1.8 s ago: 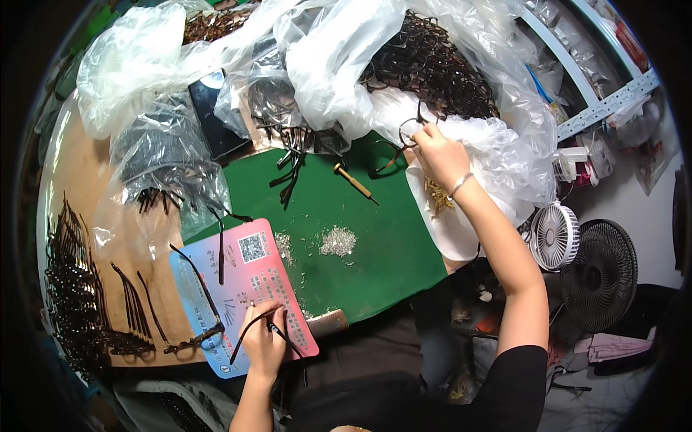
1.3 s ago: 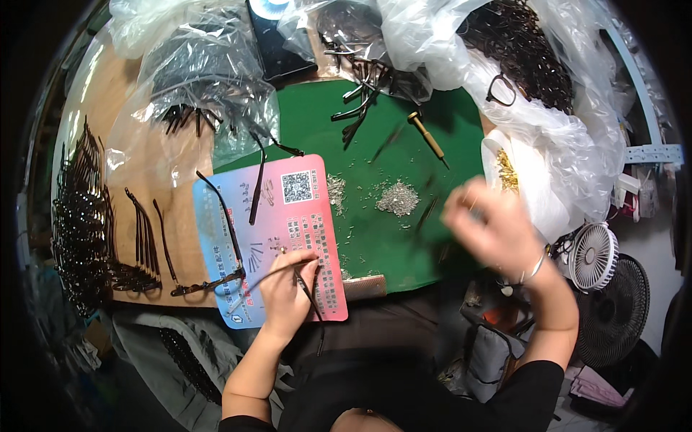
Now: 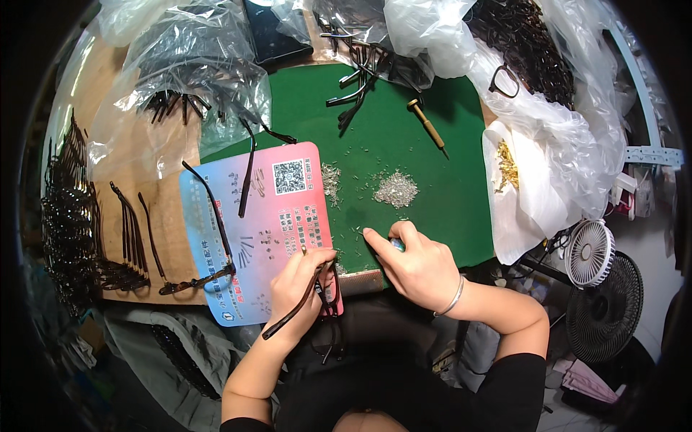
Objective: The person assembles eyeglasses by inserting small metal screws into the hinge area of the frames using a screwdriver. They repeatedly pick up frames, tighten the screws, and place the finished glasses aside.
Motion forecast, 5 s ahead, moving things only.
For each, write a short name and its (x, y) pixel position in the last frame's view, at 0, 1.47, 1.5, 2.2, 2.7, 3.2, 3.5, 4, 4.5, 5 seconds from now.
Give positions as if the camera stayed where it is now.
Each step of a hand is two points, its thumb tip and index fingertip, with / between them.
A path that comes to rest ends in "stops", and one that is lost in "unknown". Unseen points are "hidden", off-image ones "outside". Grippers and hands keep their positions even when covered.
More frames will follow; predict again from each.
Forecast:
dark eyeglass frame front: (329, 311) (330, 313) (332, 313) (334, 309) (319, 253) (316, 252) (312, 249) (302, 241) (308, 234) (307, 233)
dark eyeglass temple arm: (298, 305) (283, 257) (284, 256) (279, 255) (266, 223) (265, 221) (259, 224) (249, 211) (262, 188) (256, 183)
dark eyeglass temple arm: (324, 302) (319, 306) (321, 306) (324, 303) (316, 271) (321, 338) (325, 371) (318, 354) (314, 353) (296, 340)
small brass screwdriver with blue cap: (396, 244) (375, 255) (376, 255) (365, 250) (370, 238) (389, 240) (389, 241) (382, 242) (370, 273) (362, 281)
left hand: (321, 267)/(330, 253) (320, 253)/(322, 248) (321, 254)/(323, 248) (323, 255)/(323, 246) (287, 223)/(287, 193) (306, 287)/(304, 280) (339, 314)/(343, 306) (333, 302)/(331, 295) (327, 295)/(323, 292) (323, 294)/(319, 292)
right hand: (390, 261)/(372, 233) (363, 278)/(341, 260) (363, 278)/(341, 260) (361, 269)/(350, 254) (382, 258)/(372, 222) (384, 250)/(365, 228) (386, 254)/(365, 229) (381, 254)/(358, 228) (381, 292)/(354, 277) (366, 298)/(337, 287)

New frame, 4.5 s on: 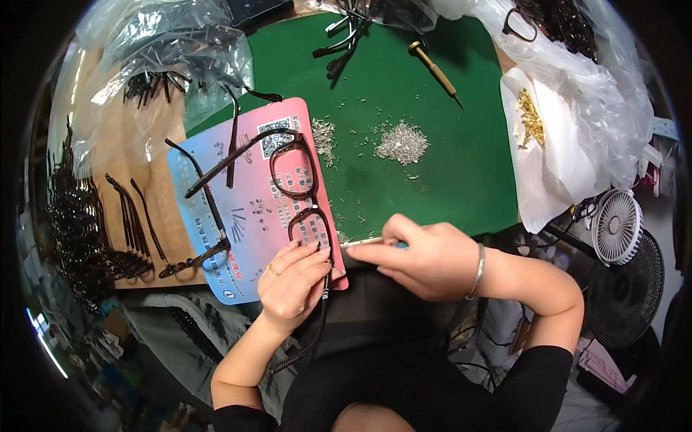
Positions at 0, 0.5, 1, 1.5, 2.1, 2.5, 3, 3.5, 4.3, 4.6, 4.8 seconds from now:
dark eyeglass frame front: (304, 201) (302, 200) (303, 198) (308, 196) (202, 256) (172, 264) (192, 254) stops
dark eyeglass temple arm: (235, 154) (224, 151) (231, 146) (243, 143) (187, 201) (177, 162) (191, 176) stops
dark eyeglass temple arm: (317, 333) (297, 318) (297, 318) (297, 322) (241, 291) hidden hidden hidden hidden hidden hidden
dark eyeglass temple arm: (234, 138) (234, 138) (234, 138) (234, 138) (234, 138) (234, 138) (237, 126) (253, 195) (330, 208) (355, 249) (385, 271)
small brass screwdriver with blue cap: (376, 242) (369, 250) (361, 246) (359, 247) (379, 223) (388, 219) (423, 215) (522, 124) (545, 140) (495, 193) (432, 249)
left hand: (331, 267)/(325, 265) (326, 266)/(321, 264) (330, 263)/(323, 261) (333, 261)/(328, 262) (263, 323)/(250, 319) (222, 211)/(209, 196) (235, 168)/(223, 149) (274, 229)/(269, 192) (343, 210)/(333, 205) (357, 257)/(367, 239) (385, 276)/(397, 258)
right hand: (390, 264)/(357, 248) (374, 270)/(340, 259) (371, 269)/(346, 249) (371, 264)/(346, 244) (389, 236)/(371, 211) (391, 236)/(376, 211) (418, 229)/(411, 206) (508, 127)/(519, 130) (527, 136)/(531, 145) (469, 210)/(472, 210) (406, 271)/(410, 254)

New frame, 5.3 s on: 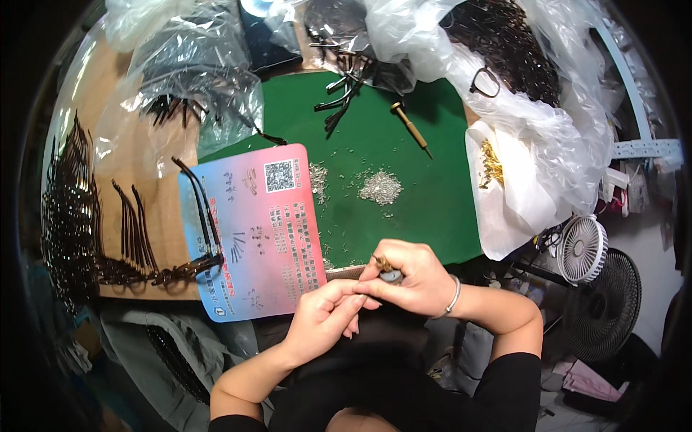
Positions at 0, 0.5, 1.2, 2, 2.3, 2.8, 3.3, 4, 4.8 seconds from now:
dark eyeglass temple arm: hidden hidden (346, 262) (328, 260) (333, 263) (334, 259) (335, 257) (332, 261) (325, 272)
small brass screwdriver with blue cap: (386, 269) (375, 275) (417, 229) (374, 260) (356, 273) (355, 268) (353, 267) (369, 273) (403, 253)
left hand: (358, 297)/(371, 287) (367, 308)/(377, 292) (337, 268)/(342, 252) (330, 269)/(330, 255) (334, 269)/(332, 253) (334, 266)/(334, 249) (332, 264)/(333, 247) (335, 268)/(335, 254) (350, 274)/(343, 265)
right hand: (363, 287)/(373, 278) (365, 305)/(362, 274) (404, 240)/(396, 215) (390, 263)/(375, 238) (363, 286)/(343, 267) (358, 275)/(345, 267) (355, 270)/(339, 265) (372, 287)/(361, 262) (386, 270)/(386, 251)

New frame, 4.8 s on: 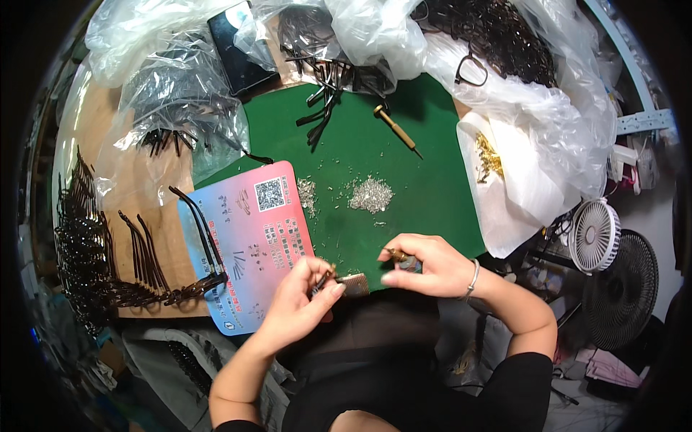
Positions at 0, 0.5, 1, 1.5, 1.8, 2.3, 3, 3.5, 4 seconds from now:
dark eyeglass temple arm: (321, 283) (312, 133) hidden hidden hidden hidden hidden hidden hidden
dark eyeglass temple arm: hidden (327, 117) (322, 182) (318, 269) (344, 280) (347, 298) (333, 277) (336, 270) (326, 269)
small brass screwdriver with blue cap: (401, 258) (404, 251) (407, 246) (479, 157) (437, 253) (396, 268) (410, 247) (419, 238) hidden
left hand: (347, 283)/(341, 274) (303, 143)/(295, 130) (299, 91)/(302, 83) (321, 273)/(326, 255) (345, 288)/(354, 265) (357, 299)/(375, 290) (332, 286)/(340, 264) (333, 276)/(339, 257) (331, 274)/(333, 255)
right hand: (384, 277)/(385, 257) (389, 267)/(392, 250) (395, 262)/(398, 246) (480, 171)/(485, 165) (423, 260)/(420, 248) (377, 292)/(375, 280) (407, 265)/(402, 235) (412, 252)/(396, 226) (396, 270)/(377, 243)

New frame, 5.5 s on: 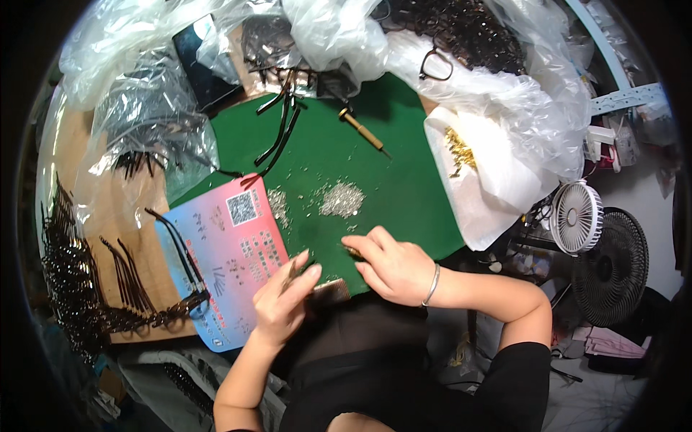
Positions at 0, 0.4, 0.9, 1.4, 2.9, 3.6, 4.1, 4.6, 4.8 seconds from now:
dark eyeglass frame front: (436, 65) (436, 65) (368, 207) (305, 305) (302, 324) stops
dark eyeglass temple arm: hidden (281, 340) (281, 333) (282, 326) (294, 321) stops
dark eyeglass temple arm: (292, 275) (278, 297) (250, 296) (222, 288) (262, 319) (248, 294) (248, 302) (244, 297) (244, 297)
small brass screwdriver with blue cap: (354, 252) (374, 245) (409, 234) (337, 314) (355, 258) (343, 267) (334, 272) stops
left hand: (300, 280)/(306, 262) (273, 326)/(280, 265) (263, 268)/(268, 273) (264, 268)/(266, 263) (277, 281)/(285, 269) (286, 277)/(289, 269) (285, 285)/(289, 270) (282, 275)/(287, 270) unknown
right hand: (362, 267)/(351, 242) (405, 104)/(414, 103) (402, 238)/(388, 225) (334, 331)/(329, 314) (350, 273)/(326, 250) (327, 292)/(300, 277) stops

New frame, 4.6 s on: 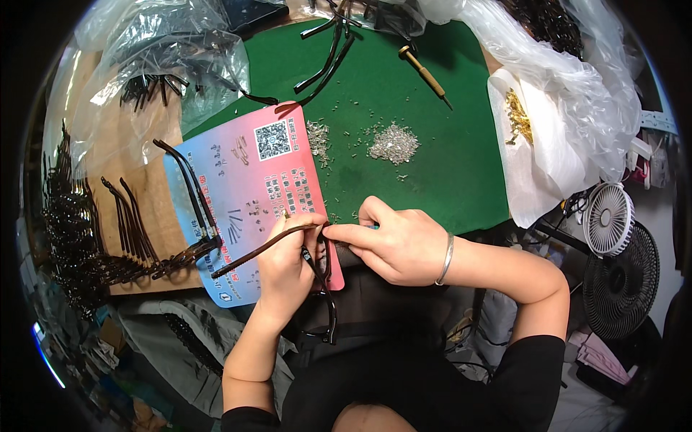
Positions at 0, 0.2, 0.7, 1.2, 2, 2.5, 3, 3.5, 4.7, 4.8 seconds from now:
dark eyeglass frame front: (327, 286) (327, 286) (327, 287) (328, 287) (324, 283) (327, 286) (329, 285) (329, 282) (301, 215) (306, 207)
dark eyeglass temple arm: (320, 280) (320, 280) (321, 279) (321, 279) (307, 274) (322, 281) (322, 279) (321, 275) (288, 213) (298, 209)
dark eyeglass temple arm: (263, 247) (263, 247) (263, 247) (264, 244) (237, 215) (263, 258) (263, 251) (259, 236) (228, 178) (243, 163)
small brass screwdriver with blue cap: (374, 225) (375, 223) (373, 223) (356, 234) (378, 209) (377, 222) (374, 222) (359, 219) (373, 228) (374, 228)
right hand: (359, 250)/(332, 230) (359, 249)/(332, 230) (359, 248)/(332, 230) (361, 250)/(331, 232) (374, 224)/(351, 198) (365, 245)/(335, 229) (360, 246)/(334, 228) (358, 236)/(335, 216) (387, 234)/(364, 210) (390, 238)/(375, 208)

